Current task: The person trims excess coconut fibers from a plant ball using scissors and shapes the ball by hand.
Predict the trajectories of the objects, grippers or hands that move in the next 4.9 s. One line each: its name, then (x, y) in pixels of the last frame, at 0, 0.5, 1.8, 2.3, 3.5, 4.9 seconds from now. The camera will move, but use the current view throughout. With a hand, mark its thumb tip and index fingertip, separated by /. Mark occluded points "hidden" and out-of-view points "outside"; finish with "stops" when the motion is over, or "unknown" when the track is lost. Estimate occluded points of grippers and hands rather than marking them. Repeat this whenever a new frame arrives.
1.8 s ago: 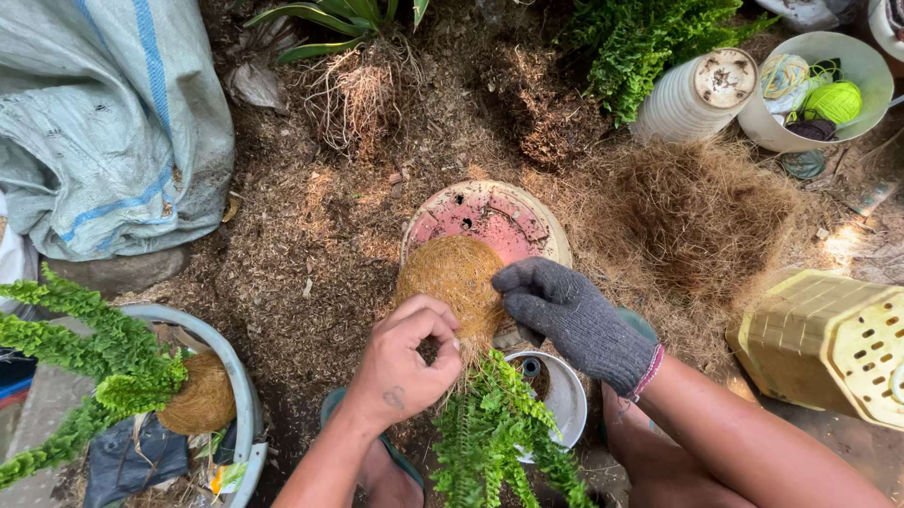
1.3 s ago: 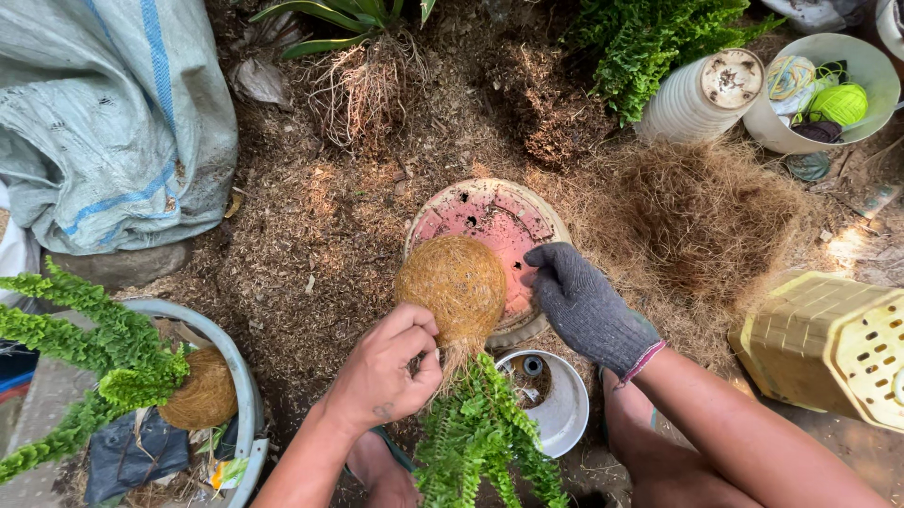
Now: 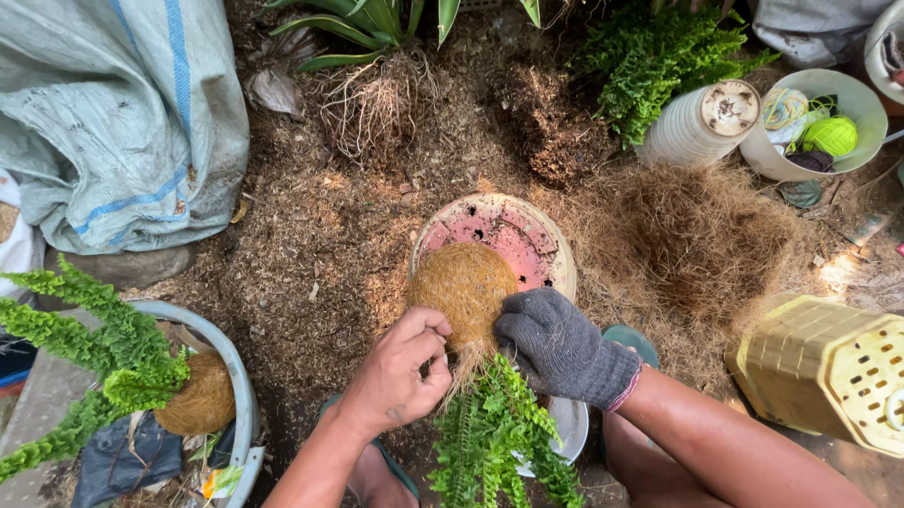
fern in coconut fiber ball: (462, 292) (456, 295) (470, 356) (447, 365) (441, 338) (411, 365)
left hand: (439, 363)/(435, 362) (432, 299)/(408, 268) (313, 376)/(391, 314) (319, 351)/(391, 309) (421, 443)/(344, 312) (274, 373)/(358, 289)
right hand: (506, 349)/(499, 326) (487, 334)/(491, 256) (564, 297)/(474, 281) (538, 246)/(475, 245) (592, 277)/(506, 218) (526, 254)/(455, 255)

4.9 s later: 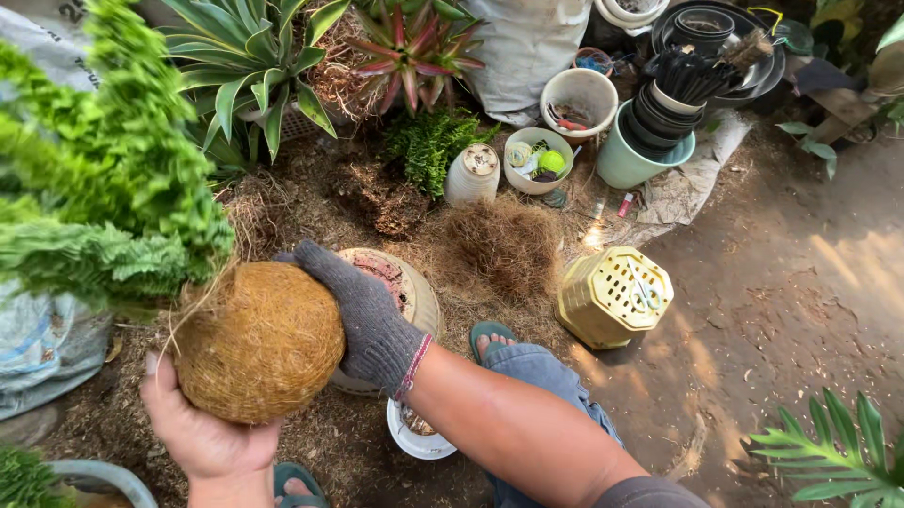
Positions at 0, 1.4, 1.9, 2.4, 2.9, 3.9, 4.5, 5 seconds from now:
fern in coconut fiber ball: (258, 341) (269, 319) (273, 316) (254, 317) (270, 317) (186, 334) (193, 344) (270, 306)
scissors with light blue handles: (643, 291) (643, 291) (643, 291) (643, 291) (643, 291) (643, 291) (624, 289) (615, 291)
left hand: (148, 356)/(205, 303) (152, 360)/(226, 292) (179, 381)/(192, 315) (135, 372)/(214, 290) (170, 339)/(226, 290) (94, 407)/(132, 293) (89, 365)/(146, 281) (171, 379)/(236, 280)
right hand: (311, 247)/(272, 266) (291, 295)/(290, 235) (316, 289)/(321, 244) (295, 282)/(290, 223) (292, 309)/(305, 242) (275, 300)/(284, 253) (632, 279)/(637, 277) (612, 304)/(625, 289)

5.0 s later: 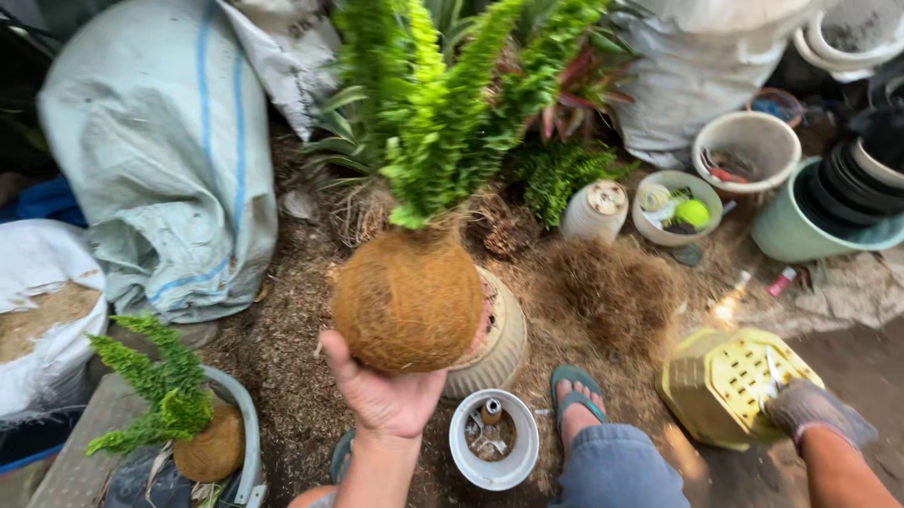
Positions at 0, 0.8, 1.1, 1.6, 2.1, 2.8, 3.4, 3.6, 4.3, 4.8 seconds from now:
fern in coconut fiber ball: (408, 301) (354, 318) (330, 329) (345, 330) (348, 330) (344, 330) (346, 336) (343, 337) stops
scissors with light blue handles: (774, 384) (605, 322) (461, 369) (448, 347) (447, 336) (442, 331) (435, 334) (437, 333) (439, 334) (448, 339)
left hand: (325, 342)/(387, 269) (309, 335)/(315, 303) (298, 347)/(283, 309) (306, 341)/(299, 302) (312, 342)/(302, 305) (304, 343)/(298, 303) (308, 350)/(298, 309) (307, 352)/(297, 307) (323, 363)/(291, 308) (316, 366)/(289, 309)
right hand: (766, 399)/(791, 386) (597, 330)/(595, 277) (454, 391)/(443, 330) (449, 370)/(450, 306) (442, 365)/(453, 302) (436, 365)/(451, 297) (429, 357)/(447, 297) (435, 356)/(450, 294) (436, 365)/(441, 308) (448, 363)/(441, 318)

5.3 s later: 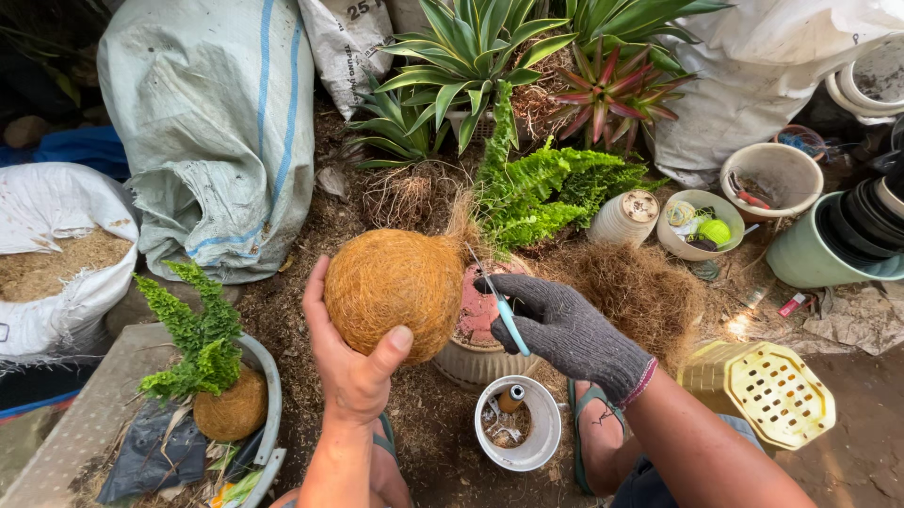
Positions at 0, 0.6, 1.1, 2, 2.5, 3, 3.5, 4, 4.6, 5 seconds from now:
left hand: (403, 333)/(327, 259) (407, 332)/(329, 260) (414, 340)/(330, 260) (396, 330)/(319, 262) (381, 318)/(317, 264) (362, 307)/(320, 266) (370, 310)/(326, 268) (368, 311)/(324, 266) (370, 314)/(325, 266) (382, 318)/(318, 267)

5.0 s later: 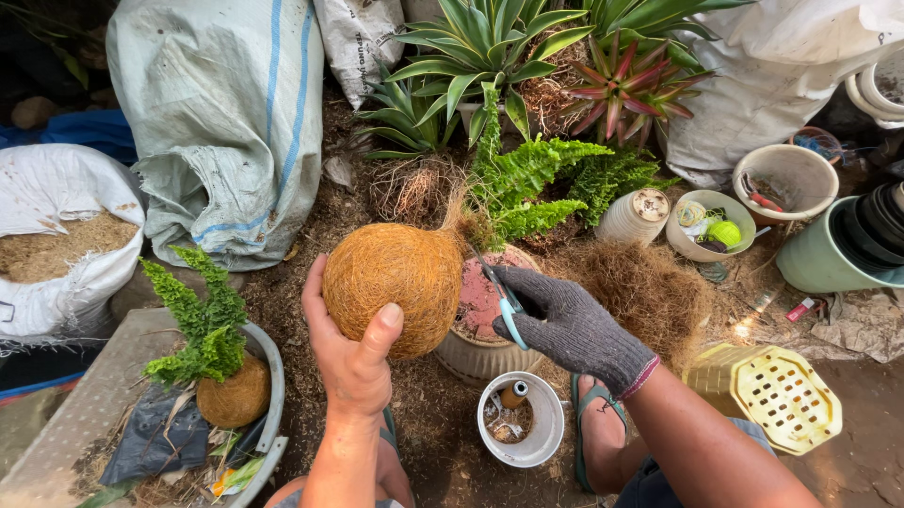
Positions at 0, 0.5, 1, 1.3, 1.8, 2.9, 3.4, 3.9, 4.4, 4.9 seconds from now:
fern in coconut fiber ball: (393, 289) (390, 290) (392, 291) (392, 291) (396, 291) (401, 292) (404, 294) (408, 298) (403, 300) (408, 305)
scissors with light blue handles: (504, 299) (502, 300) (502, 299) (502, 300) (508, 298) (504, 300) (502, 296) (503, 297) (524, 293) (525, 299)
left hand: (391, 312)/(327, 258) (386, 311)/(324, 259) (390, 312)/(327, 260) (391, 315)/(327, 259) (398, 321)/(329, 260) (423, 329)/(332, 259) (435, 333)/(336, 260) (450, 345)/(335, 270) (441, 351)/(327, 266) (457, 362)/(346, 284)
right hand: (498, 327)/(494, 274) (497, 327)/(493, 271) (501, 320)/(494, 271) (497, 328)/(492, 279) (507, 317)/(483, 288) (498, 330)/(498, 275) (496, 322)/(505, 269) (500, 321)/(494, 277) (535, 311)/(500, 295) (532, 320)/(501, 297)

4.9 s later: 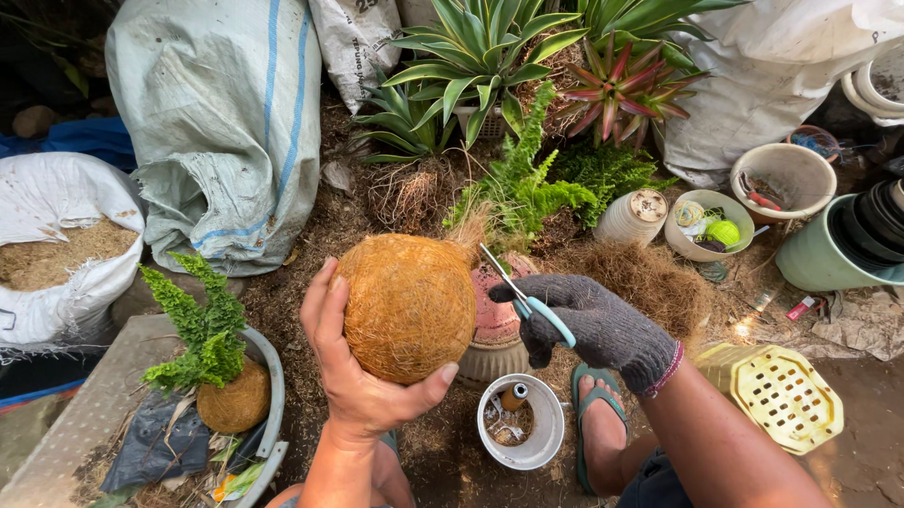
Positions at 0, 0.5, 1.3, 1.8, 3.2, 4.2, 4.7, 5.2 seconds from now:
fern in coconut fiber ball: (404, 306) (408, 309) (408, 313) (410, 313) (409, 316) (424, 324) (432, 321) (453, 353)
scissors with light blue handles: (523, 299) (515, 302) (515, 307) (508, 309) (524, 307) (526, 292) (511, 292) (492, 304)
left hand: (454, 363)/(341, 287) (457, 369)/(346, 286) (461, 373)/(355, 298) (463, 372)/(358, 300) (461, 371)/(361, 307) (472, 387)/(402, 328) (489, 376)/(353, 336) (444, 268)/(410, 254)
right hand: (529, 320)/(498, 297) (521, 331)/(493, 293) (516, 329)/(498, 283) (508, 335)/(498, 283) (533, 326)/(501, 297) (534, 311)/(512, 284) (513, 281)/(451, 284) (490, 295)/(459, 303)

